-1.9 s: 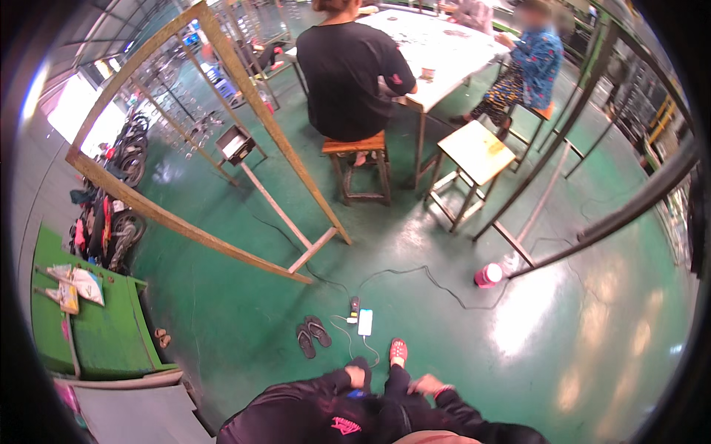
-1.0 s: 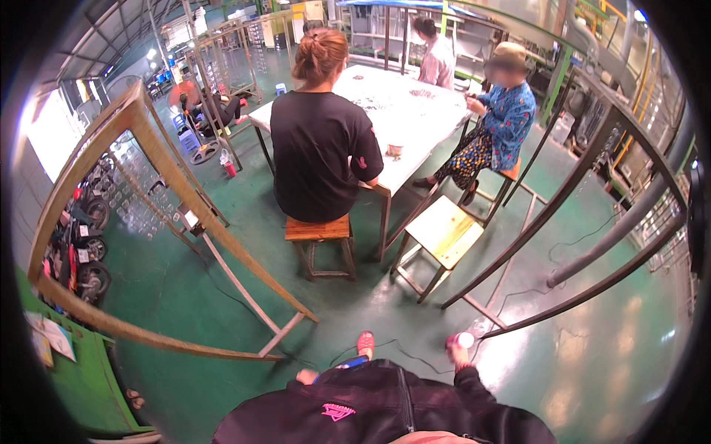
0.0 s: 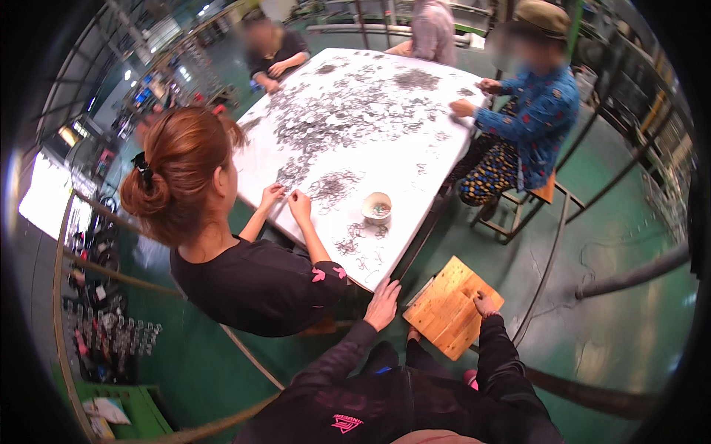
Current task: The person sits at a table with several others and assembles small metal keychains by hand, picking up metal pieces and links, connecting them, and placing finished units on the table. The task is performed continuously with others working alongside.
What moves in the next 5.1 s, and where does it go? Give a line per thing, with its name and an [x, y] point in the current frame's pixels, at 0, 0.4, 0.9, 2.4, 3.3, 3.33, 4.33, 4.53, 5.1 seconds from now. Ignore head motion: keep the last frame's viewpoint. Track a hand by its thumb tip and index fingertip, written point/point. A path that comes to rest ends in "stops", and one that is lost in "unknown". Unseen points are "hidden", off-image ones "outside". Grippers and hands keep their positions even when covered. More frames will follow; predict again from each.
wooden stool with metal legs: [453, 307] [449, 310] [452, 310] [511, 278] [525, 263] [526, 263] hidden hidden [532, 286]
left hand: [393, 304]/[398, 288] [402, 293]/[409, 273] [388, 288]/[395, 285] [407, 298]/[401, 295] [412, 306]/[405, 302] [410, 310]/[404, 305] [367, 180]/[366, 184] [368, 179]/[368, 182] [377, 153]/[369, 156]
right hand: [474, 299]/[478, 291] [484, 282]/[489, 279] [477, 277]/[478, 281] [506, 248]/[506, 251] [473, 223]/[473, 224] [475, 224]/[474, 225] [496, 168]/[496, 171] [455, 127]/[447, 125] [413, 129]/[404, 129]

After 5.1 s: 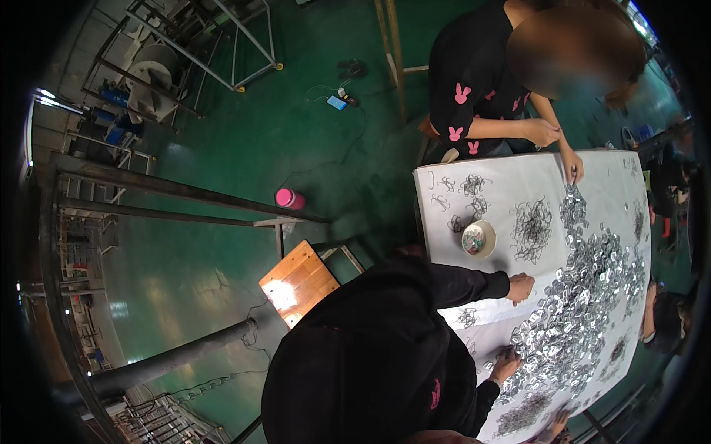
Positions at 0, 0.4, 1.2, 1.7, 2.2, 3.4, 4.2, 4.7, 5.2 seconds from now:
thin wire hook: hidden hidden hidden [513, 343] [502, 333] [506, 342] hidden hidden hidden
flat silver metal buckle: hidden hidden hidden hidden hidden [494, 369] [525, 363] [518, 366] [517, 351]
left hand: [523, 298]/[527, 290] [530, 289]/[532, 287] [524, 322]/[523, 319] [512, 341]/[515, 338] [499, 331]/[501, 329] [503, 341]/[505, 338] [522, 308]/[535, 305] [513, 287]/[518, 289] [536, 346]/[535, 347]
right hand: [505, 353]/[513, 348] [525, 340]/[524, 337] [508, 334]/[510, 328] [508, 349]/[512, 346] [497, 334]/[499, 332] [493, 367]/[497, 368] [521, 368]/[526, 366] [516, 373]/[521, 370] [514, 361]/[519, 359]

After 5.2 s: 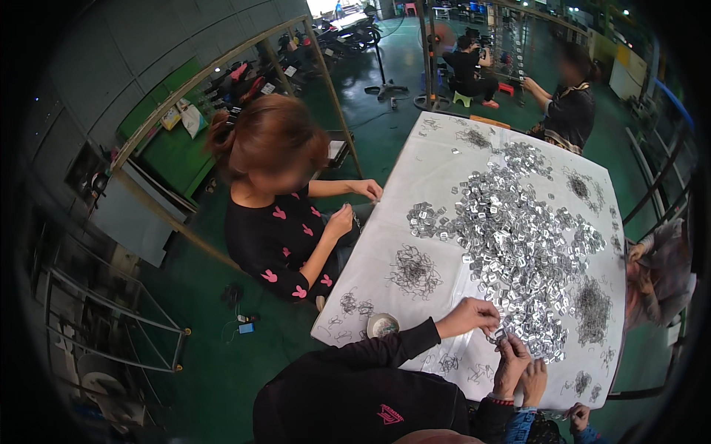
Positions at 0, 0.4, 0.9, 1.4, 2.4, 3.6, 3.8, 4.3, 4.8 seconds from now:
flat silver metal buckle: [497, 335] [497, 332] [473, 341] [465, 346] [480, 343] [469, 338] stops
flat silver metal buckle: hidden hidden hidden hidden hidden [485, 337] [507, 329] [532, 322] [523, 316]
left hand: [495, 320]/[498, 321] [497, 331]/[497, 327] [471, 334]/[472, 331] [463, 338]/[464, 335] [477, 342]/[480, 339] [470, 335]/[472, 332] stops
right hand: [504, 341]/[507, 335] [499, 337]/[502, 332] [522, 342]/[525, 338] [511, 334]/[510, 333] [528, 336]/[529, 331] [490, 333]/[491, 328] [502, 331]/[513, 316] [529, 318]/[558, 311] [524, 319]/[527, 308]

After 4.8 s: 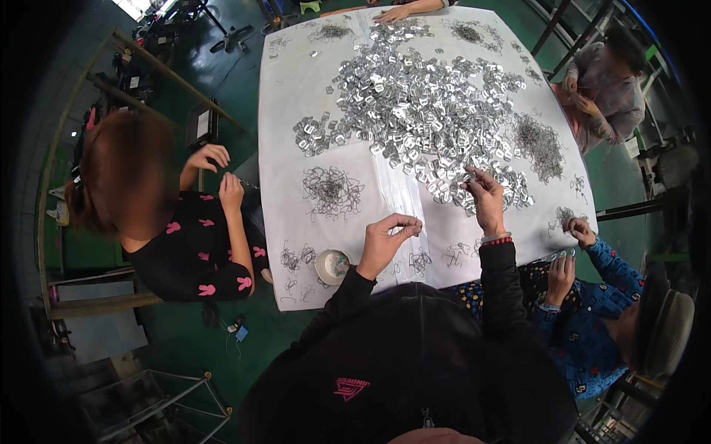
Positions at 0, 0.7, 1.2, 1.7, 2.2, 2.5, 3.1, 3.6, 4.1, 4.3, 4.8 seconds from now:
thin wire hook: [421, 224] [422, 228] [421, 227] [424, 225] [424, 228] [424, 230] [420, 227] [419, 230] [422, 223] [432, 208] [436, 206]
flat silver metal buckle: [468, 181] [451, 203] [460, 199] [469, 198] [468, 202] [466, 204] [449, 216] [467, 200] [458, 203] [449, 208] [445, 211]
left hand: [414, 227]/[415, 222] [416, 232]/[416, 228] [418, 234]/[419, 229] [421, 232]/[421, 226] [418, 229]/[418, 223] [417, 235]/[418, 229] [414, 232]/[414, 227] [413, 234]/[412, 229] [415, 229]/[415, 223] [425, 219]/[427, 208] [431, 215]/[433, 204]
right hand: [470, 183]/[467, 171] [462, 197]/[458, 186] [459, 199]/[461, 187] [470, 197]/[470, 192] [469, 194]/[469, 191] [465, 202]/[467, 198] [444, 214]/[453, 215] [467, 198]/[467, 193] [470, 196]/[468, 192] [460, 199]/[458, 194] [453, 206]/[449, 199]

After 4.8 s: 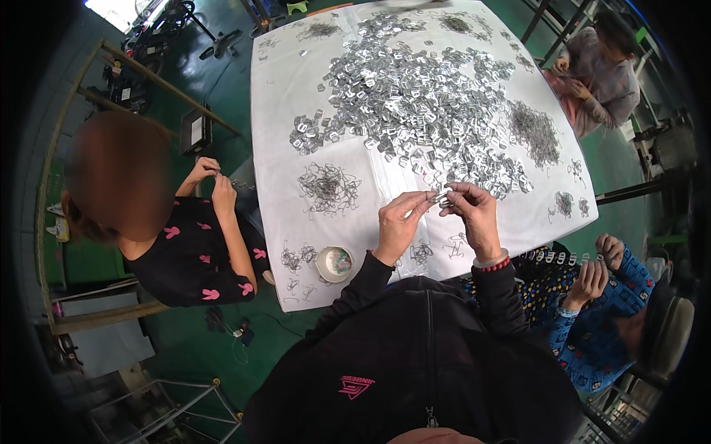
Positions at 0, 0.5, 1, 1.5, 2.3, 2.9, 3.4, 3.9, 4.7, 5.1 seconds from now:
thin wire hook: [434, 195] [425, 198] [424, 194] [436, 181] [443, 184] [435, 199] [431, 197] [437, 186] stops
flat silver metal buckle: [421, 216] [424, 211] [424, 209] [434, 192] [431, 200] [429, 205] [420, 216] [421, 207] [430, 215] [428, 208]
flat silver metal buckle: [443, 200] [435, 208] [434, 207] [448, 190] [448, 193] [440, 207] [433, 207] [440, 193] [454, 199] [468, 193]
left hand: [429, 205]/[431, 194] [422, 202]/[426, 197] [421, 196]/[425, 194] [427, 184]/[432, 180] [436, 192]/[439, 182] [430, 198]/[432, 193] [427, 198]/[426, 193] [434, 186]/[431, 181] [441, 195]/[440, 192] [437, 193]/[437, 190]
right hand: [451, 194]/[447, 188] [445, 204]/[436, 199] [446, 204]/[438, 199] [461, 188]/[458, 174] [453, 195]/[449, 186] [454, 199]/[449, 195] [476, 198]/[470, 191] [445, 198]/[442, 192] [460, 200]/[458, 197] [478, 196]/[477, 188]

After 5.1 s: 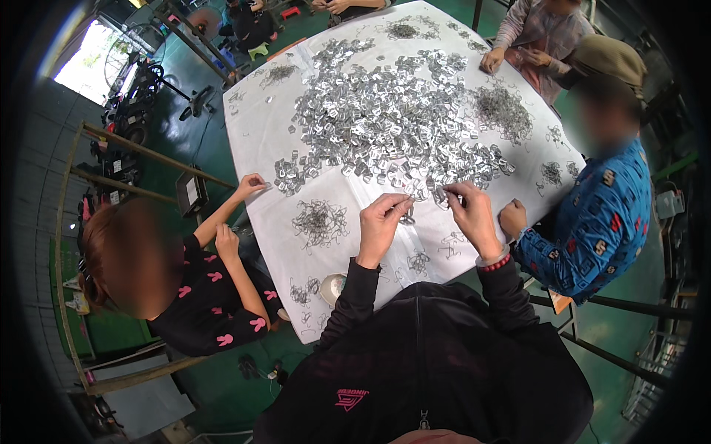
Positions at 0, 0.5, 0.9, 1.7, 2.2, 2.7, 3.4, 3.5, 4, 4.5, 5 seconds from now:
thin wire hook: [412, 199] [404, 201] [421, 198] hidden hidden [423, 213] hidden hidden hidden hidden hidden
flat silver metal buckle: [408, 219] [403, 212] [419, 218] hidden hidden [416, 227] [381, 198] stops
flat silver metal buckle: [440, 195] [449, 197] [432, 206] [446, 202] [469, 189] [432, 195] [441, 202] [443, 201] [444, 204] [425, 213] [422, 228]
thin wire hook: hidden hidden hidden hidden hidden hidden hidden hidden hidden [392, 206] [420, 215]
left hand: [409, 204]/[409, 200] [400, 207]/[401, 201] [419, 208]/[420, 197] [401, 192]/[401, 185] [394, 171]/[393, 168] [422, 218]/[422, 214] [372, 218]/[366, 217] [345, 228]/[338, 228] [327, 232]/[325, 231] [387, 213]/[387, 208] [417, 226]/[418, 220]
right hand: [450, 195]/[448, 188] [453, 190]/[450, 189] [439, 194]/[432, 194] [450, 196]/[445, 190] [474, 181]/[466, 172] [443, 198]/[439, 187] [447, 205]/[446, 194] [450, 203]/[449, 191] [452, 205]/[451, 194] [434, 213]/[429, 206] [425, 221]/[421, 213]

